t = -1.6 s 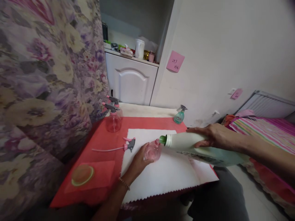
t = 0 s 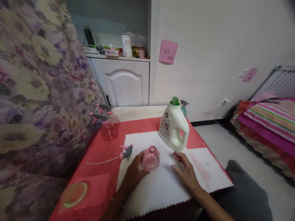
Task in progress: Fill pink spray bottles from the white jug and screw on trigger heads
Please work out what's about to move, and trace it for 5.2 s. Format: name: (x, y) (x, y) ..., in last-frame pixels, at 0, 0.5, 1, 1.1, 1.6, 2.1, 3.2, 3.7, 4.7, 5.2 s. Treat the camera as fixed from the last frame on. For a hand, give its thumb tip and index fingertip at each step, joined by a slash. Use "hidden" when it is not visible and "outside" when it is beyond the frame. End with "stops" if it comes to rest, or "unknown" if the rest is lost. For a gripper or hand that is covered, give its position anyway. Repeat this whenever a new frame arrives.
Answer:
pink spray bottle: (150, 159) (156, 160) (167, 171) (166, 171) (168, 174) stops
grey and pink trigger head: (127, 152) (127, 152) (127, 152) (127, 152) (126, 154) (128, 151) (159, 148) (162, 152) (161, 153) (163, 154)
left hand: (148, 170)/(145, 152) (152, 173)/(148, 154) (148, 168)/(149, 159) (147, 169)/(149, 160) (123, 163)/(125, 155) (127, 159)/(129, 155) (179, 158)/(168, 148) (177, 161)/(170, 156) (176, 162)/(169, 157) (176, 163)/(168, 160)
right hand: (173, 164)/(175, 151) (155, 175)/(158, 150) (166, 185)/(168, 158) (166, 184)/(168, 158) (167, 183)/(169, 159) (167, 187)/(167, 160) (167, 185)/(168, 159) stops

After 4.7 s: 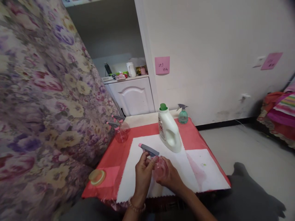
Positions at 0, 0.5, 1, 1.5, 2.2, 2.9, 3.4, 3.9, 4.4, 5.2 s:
pink spray bottle: (160, 169) (160, 170) (160, 171) (160, 172) (159, 175) stops
grey and pink trigger head: (150, 150) (153, 152) (153, 153) (153, 154) (155, 154) (155, 153) stops
left hand: (157, 157)/(154, 154) (159, 158)/(155, 156) (159, 160)/(155, 159) (158, 161)/(157, 157) (157, 164)/(157, 157) (153, 153)/(154, 155) stops

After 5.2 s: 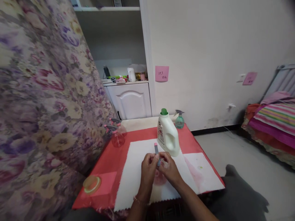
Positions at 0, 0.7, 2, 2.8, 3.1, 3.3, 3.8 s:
pink spray bottle: (159, 176) (159, 177) (159, 177) (158, 174) (162, 171) (161, 170) hidden
left hand: (158, 155)/(158, 159) (159, 155)/(158, 160) (159, 155)/(159, 160) (152, 170)/(155, 169) (153, 180)/(155, 178) (145, 173)/(147, 170) (142, 171)/(142, 166)
right hand: (156, 164)/(157, 158) (157, 164)/(158, 156) (158, 164)/(157, 160) (163, 179)/(163, 162) (170, 167)/(166, 160) (167, 171)/(167, 160) unknown

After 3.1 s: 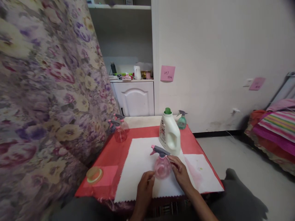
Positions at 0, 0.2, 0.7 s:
left hand: (154, 176)/(155, 174) (146, 169)/(147, 166) (142, 167)/(143, 162)

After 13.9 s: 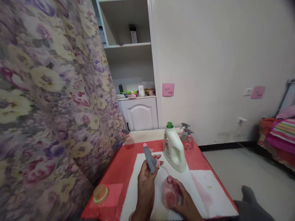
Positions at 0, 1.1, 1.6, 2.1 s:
pink spray bottle: (170, 193) hidden (155, 175) (153, 174)
grey and pink trigger head: (150, 159) (136, 169) stops
left hand: (157, 164)/(155, 158) (130, 175)/(136, 168) (129, 176)/(134, 169) (131, 177)/(134, 169)

